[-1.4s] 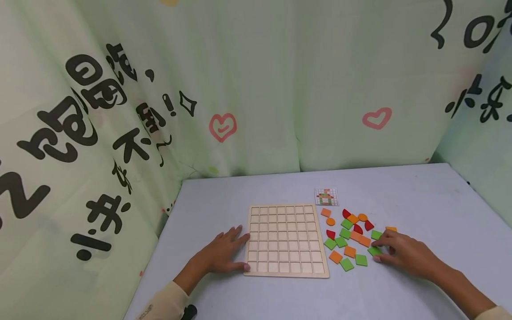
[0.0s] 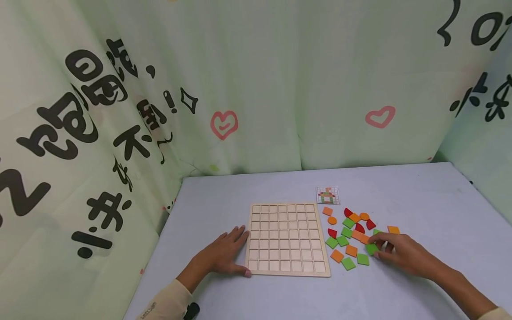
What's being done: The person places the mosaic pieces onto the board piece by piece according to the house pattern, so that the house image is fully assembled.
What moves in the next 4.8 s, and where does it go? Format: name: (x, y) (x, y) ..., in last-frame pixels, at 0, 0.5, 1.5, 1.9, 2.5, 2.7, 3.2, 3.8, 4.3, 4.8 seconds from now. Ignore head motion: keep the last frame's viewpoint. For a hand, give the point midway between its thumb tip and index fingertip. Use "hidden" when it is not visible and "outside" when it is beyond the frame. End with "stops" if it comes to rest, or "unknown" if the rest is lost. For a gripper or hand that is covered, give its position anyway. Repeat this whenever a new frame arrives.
green square tile: (372, 249) (360, 246) (332, 243) (314, 246) (296, 251) (289, 253) (276, 258) (268, 261) stops
right hand: (374, 250) (361, 246) (336, 243) (319, 245) (302, 248) (296, 251) (285, 255) (276, 259) (273, 261) (272, 260)

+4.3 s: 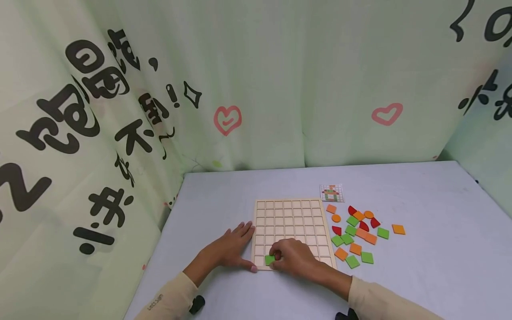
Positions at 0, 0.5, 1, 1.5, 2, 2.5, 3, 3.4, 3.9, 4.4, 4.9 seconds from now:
right hand: (276, 258) (276, 258) (275, 258) (276, 257) (276, 258) (277, 258) (304, 249) (346, 246) (367, 252) (369, 256) (371, 255)

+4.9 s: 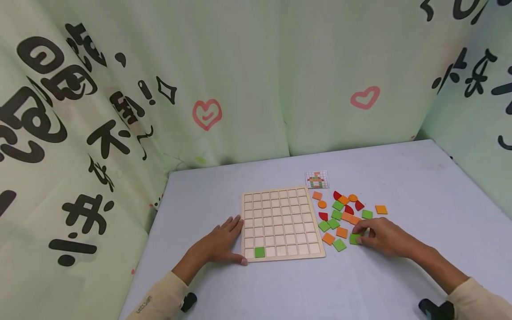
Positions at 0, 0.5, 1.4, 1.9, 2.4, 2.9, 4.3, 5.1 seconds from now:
green square tile: (355, 239) (352, 237) (328, 230) (312, 231) (294, 235) (288, 236) (266, 240) (260, 240)
right hand: (357, 238) (354, 236) (333, 230) (318, 230) (300, 234) (293, 236) (273, 238) (266, 238)

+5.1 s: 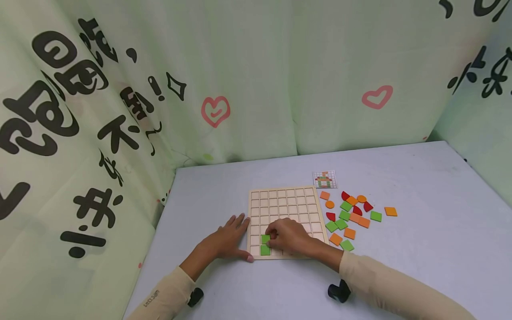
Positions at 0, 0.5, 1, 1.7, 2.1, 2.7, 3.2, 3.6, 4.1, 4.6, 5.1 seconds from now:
green square tile: (347, 246) (347, 246) (347, 246) hidden hidden hidden (347, 245) (347, 245) (345, 244) (341, 240) (329, 236)
right hand: (273, 237) (272, 237) (273, 237) (279, 238) (304, 235) (340, 238) (349, 246) (349, 246) (346, 245) (342, 241) (335, 235)

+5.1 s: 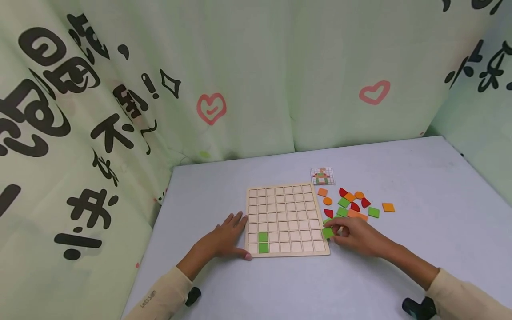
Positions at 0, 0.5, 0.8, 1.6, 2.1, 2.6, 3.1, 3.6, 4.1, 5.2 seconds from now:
green square tile: (327, 233) (315, 230) (308, 226) (292, 221) (279, 222) (267, 227) (263, 226) stops
right hand: (333, 232) (320, 230) (314, 226) (298, 221) (285, 222) (275, 225) (270, 225) (270, 225) (270, 225) (326, 215)

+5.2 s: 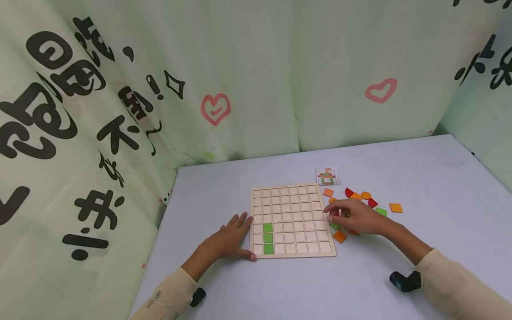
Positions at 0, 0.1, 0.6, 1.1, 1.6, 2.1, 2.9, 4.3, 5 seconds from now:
orange square tile: hidden (354, 230) (354, 230) (354, 229) (356, 227) (354, 227) (333, 228) (295, 241) (281, 247)
right hand: (331, 216) (338, 216) (353, 223) (354, 227) (354, 227) (352, 228) (338, 227) (302, 240) (288, 247)

